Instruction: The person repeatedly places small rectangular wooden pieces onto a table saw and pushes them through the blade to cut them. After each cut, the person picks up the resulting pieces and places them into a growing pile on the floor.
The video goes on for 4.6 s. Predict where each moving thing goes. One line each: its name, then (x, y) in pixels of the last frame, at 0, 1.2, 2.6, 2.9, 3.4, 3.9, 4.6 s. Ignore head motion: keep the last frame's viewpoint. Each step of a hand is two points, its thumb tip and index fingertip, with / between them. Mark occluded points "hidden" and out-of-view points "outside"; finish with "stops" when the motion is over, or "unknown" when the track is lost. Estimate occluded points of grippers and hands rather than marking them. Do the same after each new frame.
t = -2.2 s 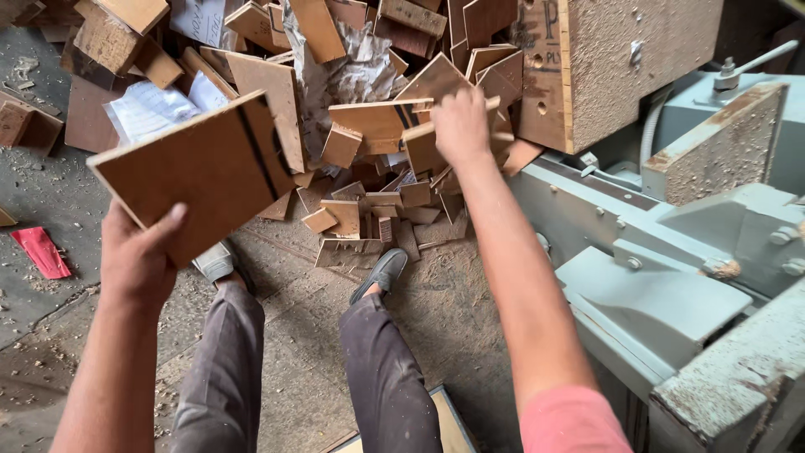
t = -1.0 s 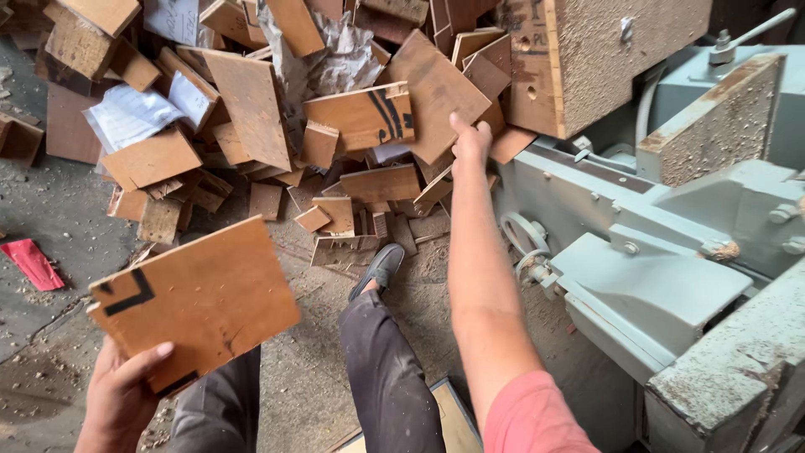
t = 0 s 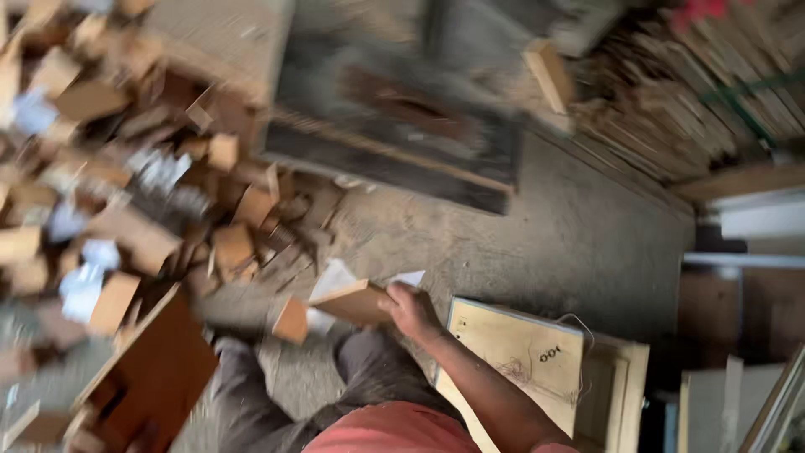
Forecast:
plywood board with black stripe: hidden hidden (536, 182) (527, 171) (539, 154) (483, 147) (457, 149)
plywood board with black corner mark: (148, 375) (387, 262) (512, 134) (541, 55) (527, 51) stops
plain brown plywood board: (352, 303) (710, 108) outside outside hidden hidden hidden
left hand: (164, 372)/(132, 353) (413, 262)/(381, 250) (528, 188)/(521, 182) (510, 210)/(504, 201) (527, 191)/(516, 181) (491, 173)/(455, 189) (475, 182)/(459, 171)
right hand: (378, 300)/(394, 295) (675, 125)/(678, 128) (554, 97)/(548, 88) (572, 30)/(568, 21) (556, 118)/(530, 124) (495, 126)/(476, 117) (484, 123)/(468, 118)

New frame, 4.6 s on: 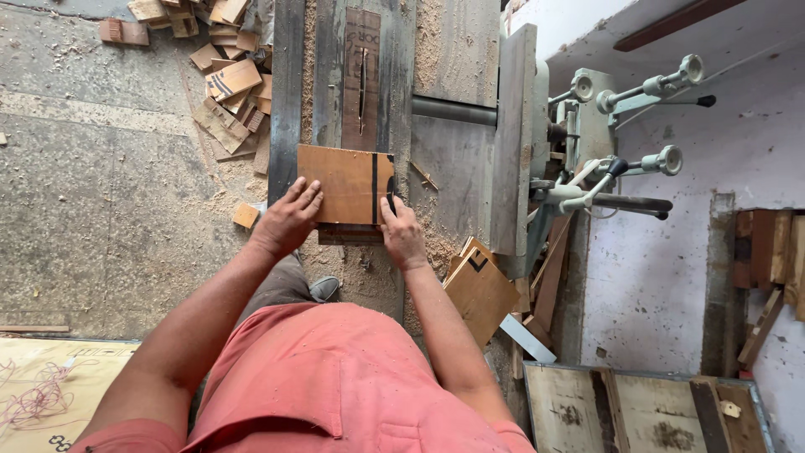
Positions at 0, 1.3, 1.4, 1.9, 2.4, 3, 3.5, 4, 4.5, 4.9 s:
plywood board with black stripe: (346, 185) (351, 104) (350, 99) (350, 72) (335, 25) (330, 25) outside (341, 174) (363, 193) (362, 157)
narrow black-striped offcut: hidden hidden hidden hidden (390, 21) outside stops
left hand: (315, 214)/(322, 189) (321, 132)/(329, 108) (322, 133)/(329, 107) (324, 104)/(332, 81) (338, 87)/(328, 56) (330, 56)/(306, 37) (269, 18)/(259, 11) (333, 197)/(325, 194) (339, 234)/(337, 199) (335, 186)/(339, 171)
right hand: (386, 222)/(383, 195) (393, 149)/(390, 126) (394, 146)/(391, 123) (396, 125)/(393, 100) (404, 57)/(399, 30) (347, 29)/(358, 21) outside (381, 188)/(396, 171) (372, 243)/(385, 206) (374, 204)/(382, 168)

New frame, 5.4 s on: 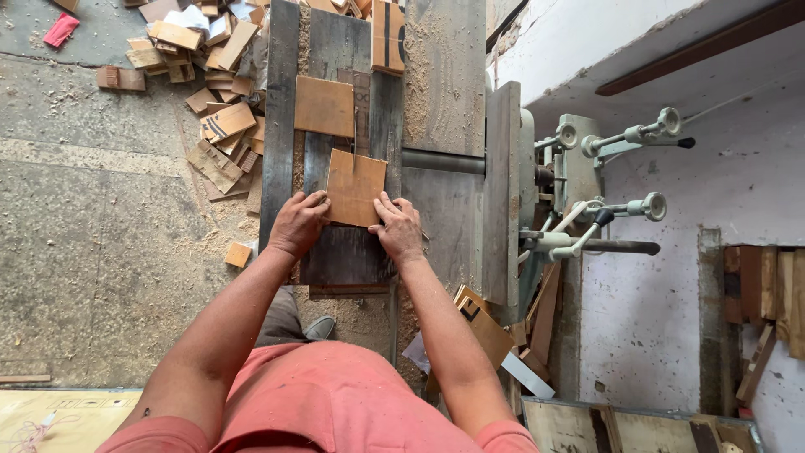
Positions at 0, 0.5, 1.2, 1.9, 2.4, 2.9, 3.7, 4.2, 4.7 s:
plywood board with black stripe: (355, 189) (354, 165) (349, 136) (340, 135) (340, 135) (340, 135) (340, 135) hidden hidden
narrow black-striped offcut: (387, 37) (387, 37) (387, 37) outside hidden hidden hidden hidden hidden
square plywood piece: (324, 107) (324, 107) (315, 67) (167, 270) (344, 261) (347, 220) (350, 142) outside hidden
small plywood offcut: hidden hidden (374, 147) (362, 7) hidden hidden hidden hidden hidden
left hand: (328, 217)/(332, 197) (303, 136)/(307, 108) (297, 114)/(303, 41) (182, 316)/(150, 267) (322, 294)/(326, 249) (327, 249)/(323, 204) (330, 170)/(328, 126) (317, 5)/outside (138, 285)/(125, 262)
right hand: (368, 228)/(375, 196) (371, 208)/(377, 180) (374, 185)/(381, 156) (415, 28)/(422, 10) (362, 295)/(369, 268) (369, 248)/(369, 225) (370, 173)/(371, 149) (398, 44)/(395, 1) (512, 297)/(524, 287)

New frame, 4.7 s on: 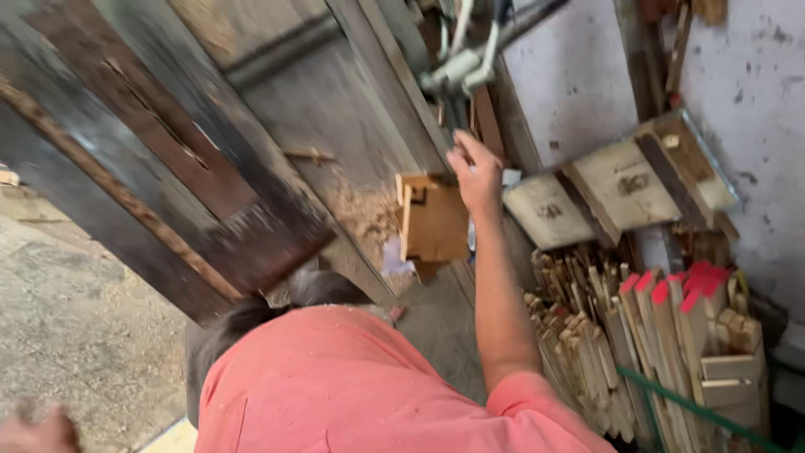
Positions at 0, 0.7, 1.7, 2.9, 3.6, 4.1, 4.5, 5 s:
plywood board with black corner mark: (436, 223) (432, 217) (374, 233) (206, 196) (131, 115) outside outside (69, 225)
left hand: (100, 390)/(62, 387) (213, 346)/(185, 321) (284, 317)/(260, 282) (222, 243)/(195, 207) (154, 176)/(122, 131) outside outside (52, 260)/(24, 241)
right hand: (448, 156)/(454, 138) (450, 222)/(455, 211) (415, 201)/(419, 189) (284, 205)/(258, 172) (232, 137)/(202, 100) (184, 47)/outside outside outside

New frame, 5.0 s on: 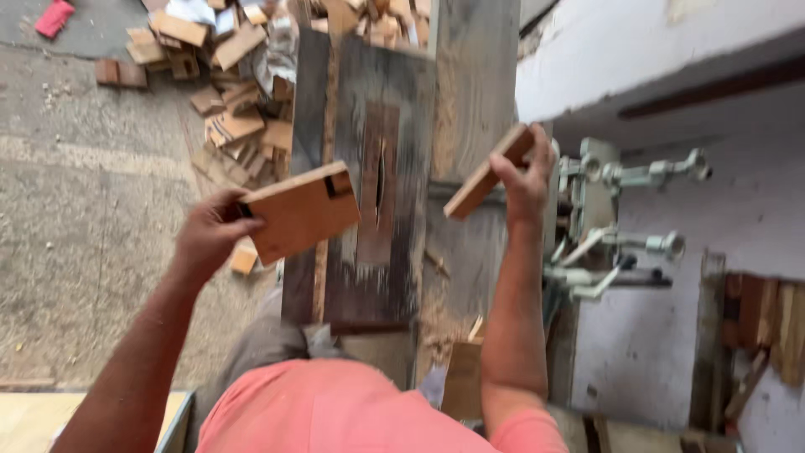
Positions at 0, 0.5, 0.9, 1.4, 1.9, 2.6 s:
plywood board with black corner mark: (302, 211) (356, 273) (355, 273) (363, 270) (370, 232) (376, 190)
plain rectangular plywood strip: (488, 171) (357, 292) (367, 292) (367, 290) (373, 253) (375, 213)
left hand: (264, 220)/(262, 200) (313, 282)/(300, 257) (334, 321)/(343, 291) (331, 313)/(338, 281) (336, 272)/(348, 244) (335, 228)/(350, 199)
right hand: (488, 164)/(520, 131) (389, 297)/(406, 288) (389, 309)/(389, 273) (395, 303)/(394, 280) (398, 271)/(401, 248) (403, 230)/(403, 209)

